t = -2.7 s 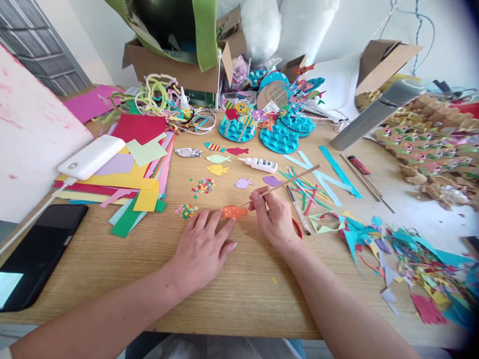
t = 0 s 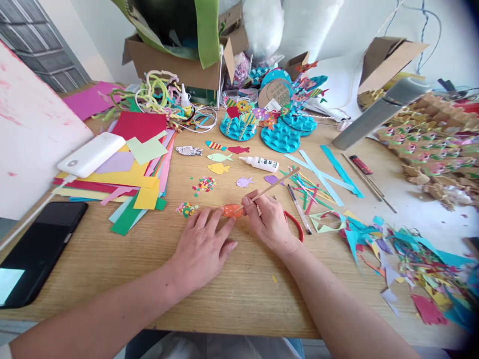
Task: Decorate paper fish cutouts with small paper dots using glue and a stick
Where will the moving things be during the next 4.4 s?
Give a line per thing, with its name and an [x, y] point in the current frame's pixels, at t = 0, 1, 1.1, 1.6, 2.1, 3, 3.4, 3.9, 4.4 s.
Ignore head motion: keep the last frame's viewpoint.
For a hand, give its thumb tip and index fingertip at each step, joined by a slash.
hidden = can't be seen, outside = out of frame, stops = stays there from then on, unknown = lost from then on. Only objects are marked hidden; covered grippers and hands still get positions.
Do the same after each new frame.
long wooden stick: [268, 189] [278, 191] [276, 191] [271, 193] [277, 187] [272, 193] [285, 188] [278, 187] [280, 189]

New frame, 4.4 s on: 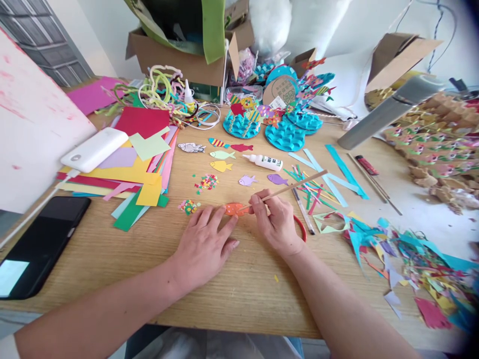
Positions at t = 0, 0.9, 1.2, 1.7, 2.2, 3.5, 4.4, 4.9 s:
long wooden stick: [285, 188] [290, 186] [288, 187] [281, 196] [295, 191] [283, 187] [275, 191] [279, 191]

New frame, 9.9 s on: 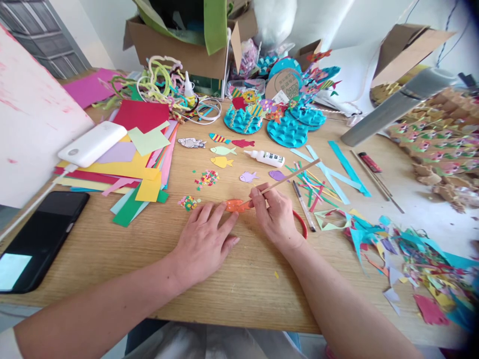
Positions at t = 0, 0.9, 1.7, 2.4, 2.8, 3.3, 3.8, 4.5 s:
long wooden stick: [279, 183] [284, 183] [351, 198] [271, 234] [354, 197] [280, 174] [274, 181] [284, 185]
right hand: [254, 191]/[253, 202] [258, 188]/[256, 200] [297, 178]/[286, 174] [272, 218]/[263, 213] [295, 193]/[286, 198] [254, 182]/[250, 193] [248, 192]/[248, 202] [253, 192]/[250, 202]

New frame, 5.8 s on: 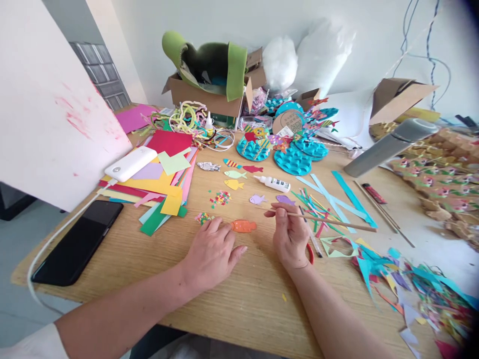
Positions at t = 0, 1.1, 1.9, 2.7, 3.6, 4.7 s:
long wooden stick: [316, 218] [322, 221] [320, 222] [254, 178] [230, 195] [237, 191]
orange paper fish: [244, 226] [244, 226] [236, 227] [230, 229] stops
left hand: [244, 248]/[233, 242] [216, 203]/[216, 206] [231, 244]/[222, 251] [217, 258]/[217, 259] [222, 255]/[219, 254] [221, 255]/[220, 254]
right hand: [278, 211]/[270, 208] [281, 208]/[273, 207] [276, 209]/[269, 208] [228, 186]/[225, 199] [216, 201]/[217, 213] [218, 199]/[220, 212]

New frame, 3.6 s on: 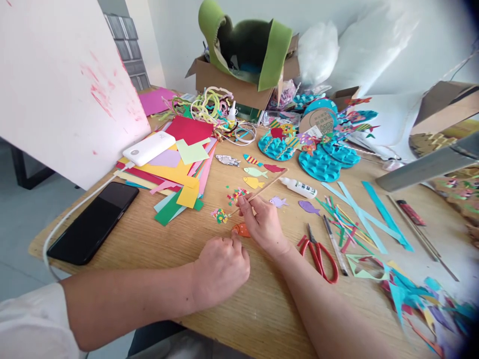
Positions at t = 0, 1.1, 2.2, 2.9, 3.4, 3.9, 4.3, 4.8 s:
long wooden stick: [256, 194] [265, 191] [275, 209] [274, 210] [278, 209] [274, 210] [276, 206] [276, 206]
left hand: [238, 256]/[233, 255] [236, 256]/[234, 255] [236, 255]/[234, 255] [236, 256]/[234, 255] [236, 255]/[234, 256] [237, 252]/[236, 254] [234, 228]/[233, 232] [233, 225]/[235, 231]
right hand: [240, 199]/[238, 212] [243, 197]/[241, 211] [255, 214]/[252, 226] [253, 215]/[252, 226] [255, 214]/[254, 227] stops

